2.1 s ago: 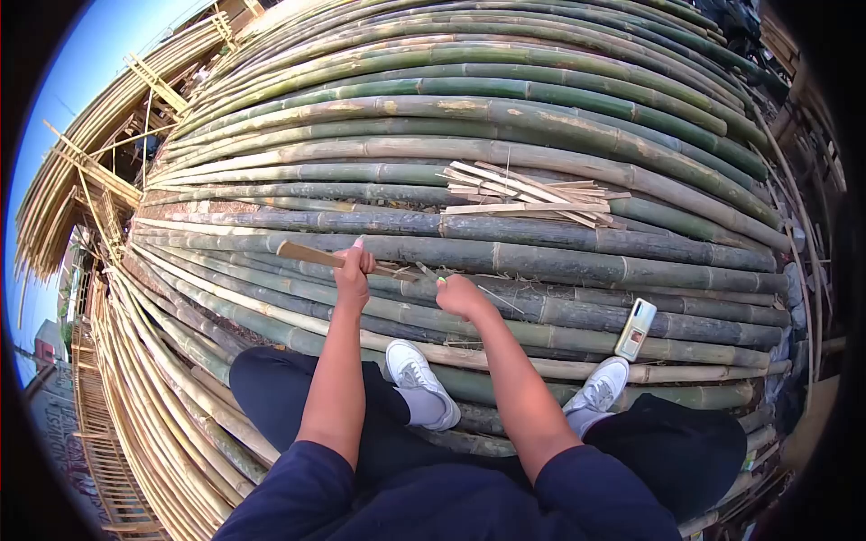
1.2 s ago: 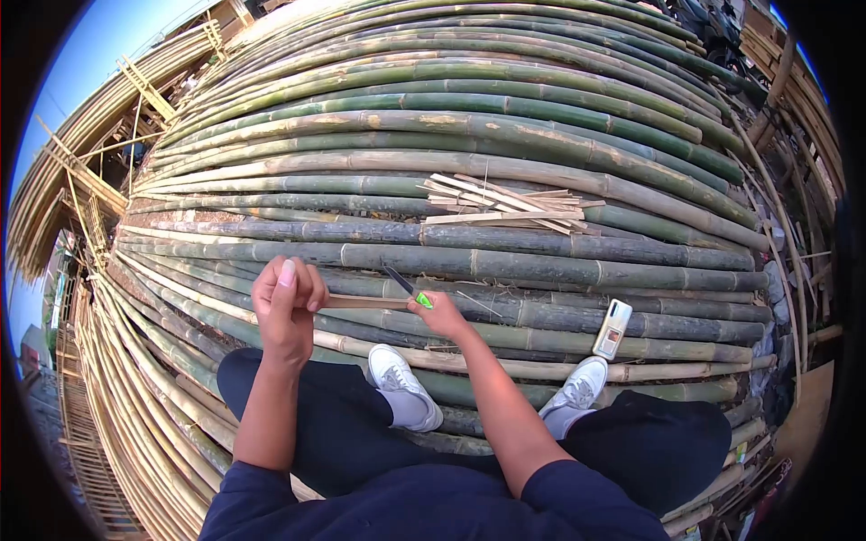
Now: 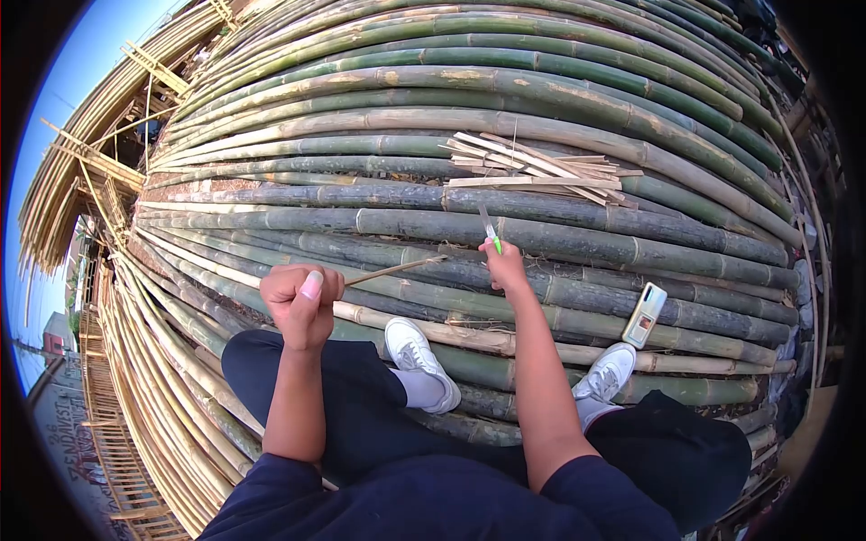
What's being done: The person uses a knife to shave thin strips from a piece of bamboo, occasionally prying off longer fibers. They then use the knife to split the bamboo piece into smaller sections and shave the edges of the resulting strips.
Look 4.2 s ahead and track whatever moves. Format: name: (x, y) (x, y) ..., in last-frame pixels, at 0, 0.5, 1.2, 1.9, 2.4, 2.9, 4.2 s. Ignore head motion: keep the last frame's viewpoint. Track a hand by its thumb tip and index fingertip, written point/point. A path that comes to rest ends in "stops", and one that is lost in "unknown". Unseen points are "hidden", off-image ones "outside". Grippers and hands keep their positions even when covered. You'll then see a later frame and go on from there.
flat bamboo strip: (379, 273) (383, 267) (370, 253) (382, 240) (395, 243) (400, 247) (391, 244)
green-handled knife: (492, 237) (471, 236) (423, 267) (408, 255) (412, 257) (422, 261) (460, 260)
left hand: (319, 278)/(308, 307) (317, 260)/(326, 291) (302, 221)/(321, 256) (293, 209)/(313, 243) (291, 207)/(309, 243) (297, 208)/(315, 246) (283, 213)/(307, 246)
right hand: (486, 239)/(482, 250) (475, 240)/(469, 255) (422, 271)/(427, 278) (419, 268)/(425, 275) (412, 268)/(423, 275) (416, 270)/(427, 276) (459, 272)/(463, 281)

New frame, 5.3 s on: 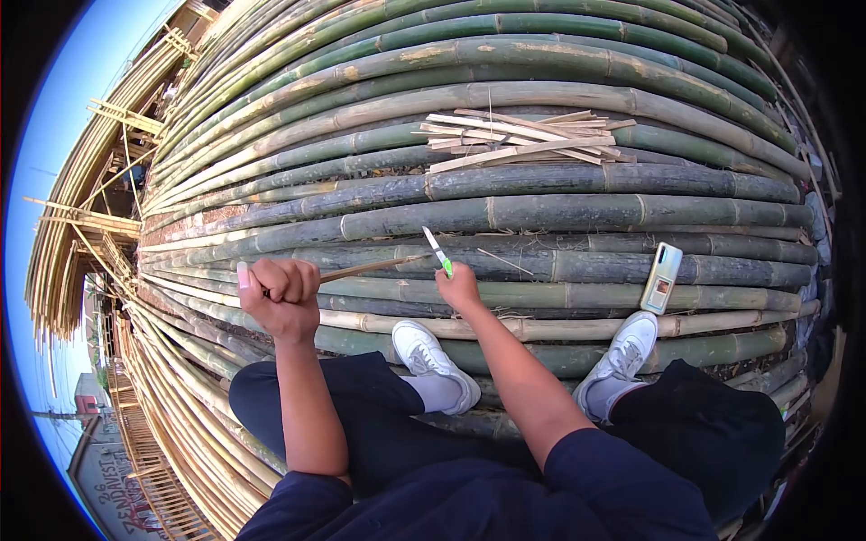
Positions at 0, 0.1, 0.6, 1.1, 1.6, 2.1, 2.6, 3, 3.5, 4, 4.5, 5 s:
flat bamboo strip: (360, 269) (352, 267) (347, 269) (345, 268) (353, 271) (359, 279) (329, 276) (344, 276) (342, 272) (338, 276) (323, 287) (348, 280)
green-handled knife: (441, 257) (439, 258) (419, 241) (412, 237) (410, 238) (420, 241) (352, 258) (401, 257) (368, 257) (346, 263) (332, 269) (380, 251)
left hand: (245, 264)/(272, 297) (234, 265)/(265, 293) (238, 265)/(268, 301) (237, 266)/(269, 294) (246, 263)/(276, 296) (255, 265)/(285, 294) (222, 264)/(253, 284) (229, 271)/(261, 291) (237, 268)/(268, 288) (235, 269)/(271, 290) (218, 275)/(249, 297) (248, 247)/(277, 273)
right hand: (439, 270)/(445, 274) (436, 269)/(436, 272) (412, 257)/(415, 258) (412, 257)/(418, 260) (411, 254)/(418, 259) (419, 258)/(426, 263) (365, 272)/(374, 278) (404, 268)/(413, 274) (382, 276)/(396, 284) (357, 284)/(367, 290) (341, 284)/(357, 288) (385, 269)/(395, 277)

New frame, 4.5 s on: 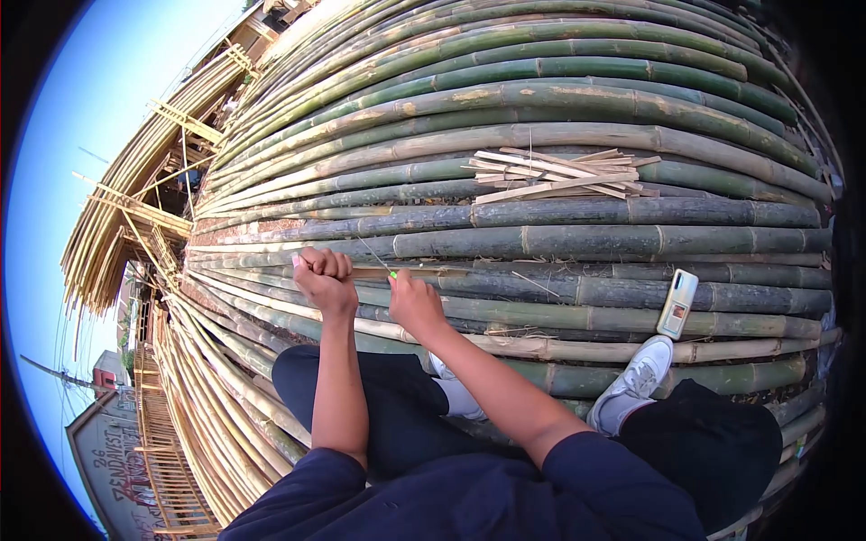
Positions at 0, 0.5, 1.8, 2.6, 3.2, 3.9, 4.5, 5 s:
flat bamboo strip: (379, 273) (400, 267) (407, 253) (414, 252) (407, 249) (403, 250) (407, 250) (395, 255)
green-handled knife: (386, 268) (426, 256) (412, 256) (434, 256) (424, 265) (450, 262) (419, 255) (410, 255)
left hand: (296, 252)/(318, 272) (327, 232)/(346, 255) (336, 216)/(352, 245) (330, 226)/(352, 253) (327, 221)/(347, 248) (318, 219)/(337, 245) (331, 222)/(349, 251) (314, 219)/(333, 244)
right hand: (391, 280)/(404, 286) (429, 270)/(436, 279) (422, 270)/(432, 279) (437, 268)/(443, 278) (422, 277)/(428, 283) (445, 271)/(451, 281) (421, 267)/(428, 276) (413, 266)/(425, 273)

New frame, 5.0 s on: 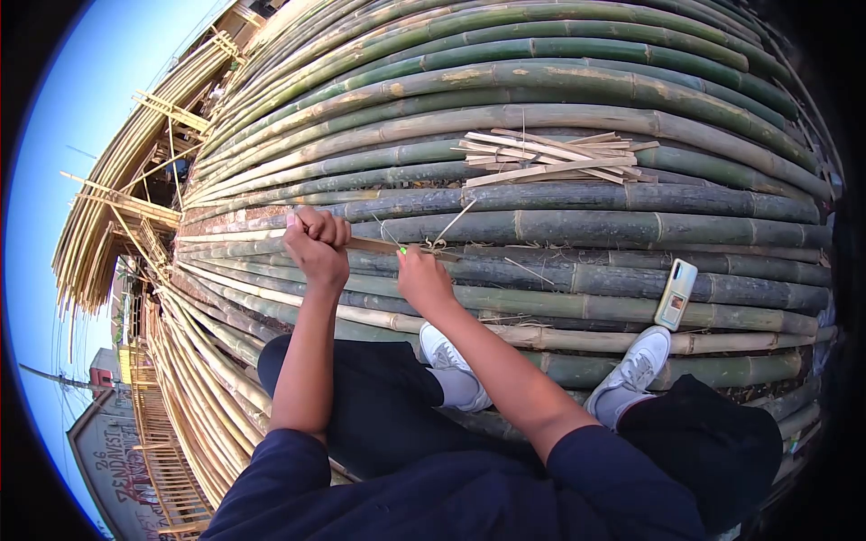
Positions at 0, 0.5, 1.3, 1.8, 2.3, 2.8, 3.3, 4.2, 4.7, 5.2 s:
flat bamboo strip: (379, 246) (399, 243) (390, 239) (391, 240) (388, 239) (393, 236) (382, 237) (384, 239) (379, 244) (375, 251)
green-handled knife: (396, 243) (415, 240) (415, 250) (441, 257) (448, 260) (451, 232) (433, 238) (452, 223) (443, 268) (433, 282)
left hand: (290, 211)/(312, 236) (323, 201)/(337, 228) (303, 211)/(321, 238) (305, 209)/(324, 240) (297, 212)/(319, 238) (310, 213)/(329, 245) (303, 209)/(323, 239) (308, 210)/(329, 238) (309, 211)/(334, 240) (321, 194)/(340, 223)
right hand: (401, 256)/(413, 263) (424, 254)/(434, 266) (414, 261)/(426, 264) (442, 268)/(453, 275) (448, 273)/(457, 279) (449, 243)/(457, 252) (430, 252)/(434, 250) (439, 239)/(440, 249) (445, 278)/(454, 285) (435, 290)/(444, 299)

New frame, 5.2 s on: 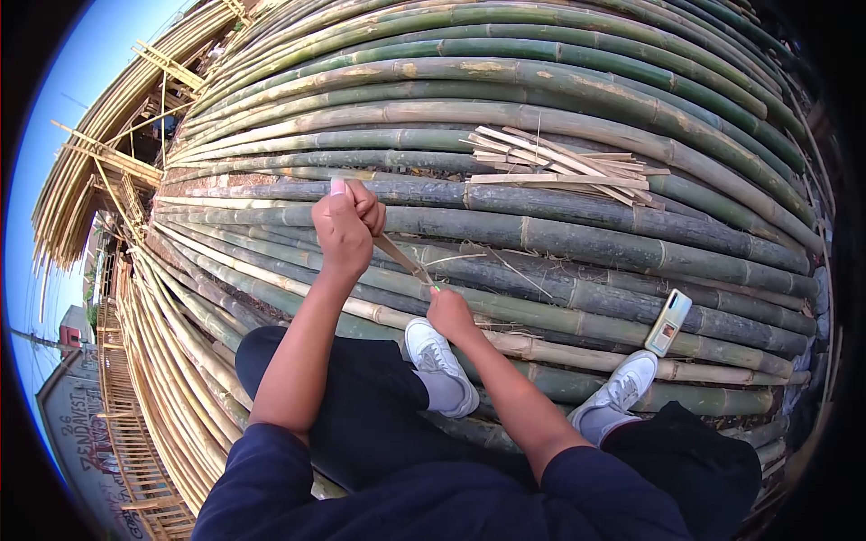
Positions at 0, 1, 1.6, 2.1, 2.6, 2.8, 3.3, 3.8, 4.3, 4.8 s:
flat bamboo strip: (392, 252) (364, 235) (362, 236) (368, 239) (364, 237) (368, 240) (364, 235) (371, 231) (379, 235) (381, 234)
green-handled knife: (430, 281) (435, 181) (449, 202) (445, 211) (449, 198) (449, 214) (447, 244) (452, 210) (429, 257) (430, 256)
left hand: (336, 175)/(354, 214) (299, 168)/(323, 203) (298, 170)/(323, 203) (302, 178)/(329, 215) (302, 171)/(324, 208) (303, 171)/(327, 206) (301, 172)/(323, 206) (300, 181)/(323, 218) (315, 174)/(340, 212) (317, 173)/(342, 210)
right hand: (432, 290)/(439, 300) (432, 213)/(433, 218) (446, 223)/(450, 233) (445, 231)/(451, 239) (446, 226)/(449, 236) (451, 301)/(454, 295) (438, 258)/(443, 261) (457, 227)/(460, 238) (434, 263)/(438, 268) (431, 267)/(438, 275)

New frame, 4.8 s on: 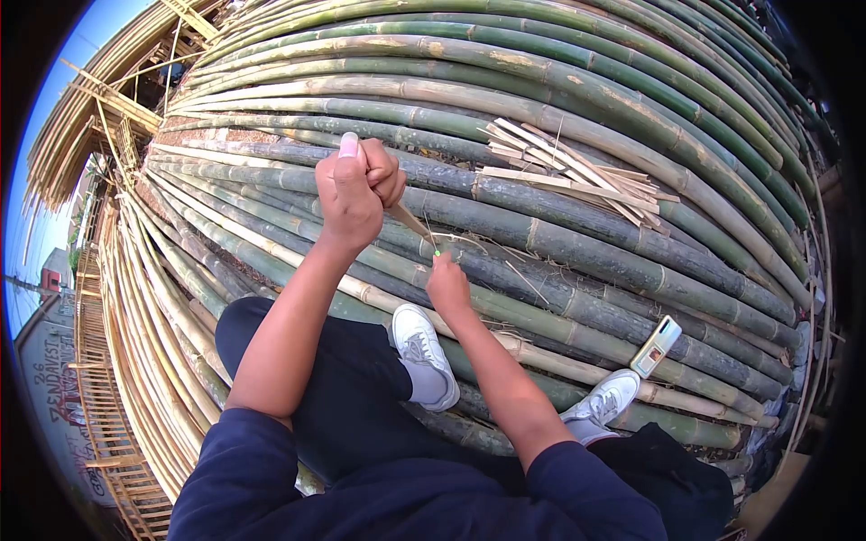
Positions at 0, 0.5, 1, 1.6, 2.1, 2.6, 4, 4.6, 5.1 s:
flat bamboo strip: (409, 219) (420, 225) (418, 223) (411, 217) (412, 217) (426, 223) (414, 242) (451, 309) (483, 318)
green-handled knife: (434, 243) (441, 238) (465, 216) (477, 223) (452, 217) (442, 230) (478, 251) (522, 273) (557, 267)
left hand: (347, 138)/(367, 185) (366, 144)/(382, 193) (363, 147)/(375, 194) (354, 140)/(367, 188) (340, 139)/(363, 187) (391, 171)/(395, 213) (355, 132)/(371, 185) (421, 211)/(429, 262) (410, 231)/(424, 282)
right hand: (435, 256)/(440, 264) (442, 248)/(448, 256) (457, 236)/(459, 244) (478, 238)/(472, 249) (448, 234)/(451, 239) (440, 244)/(446, 250) (472, 264)/(476, 272) (521, 285)/(515, 296) (559, 282)/(547, 292)

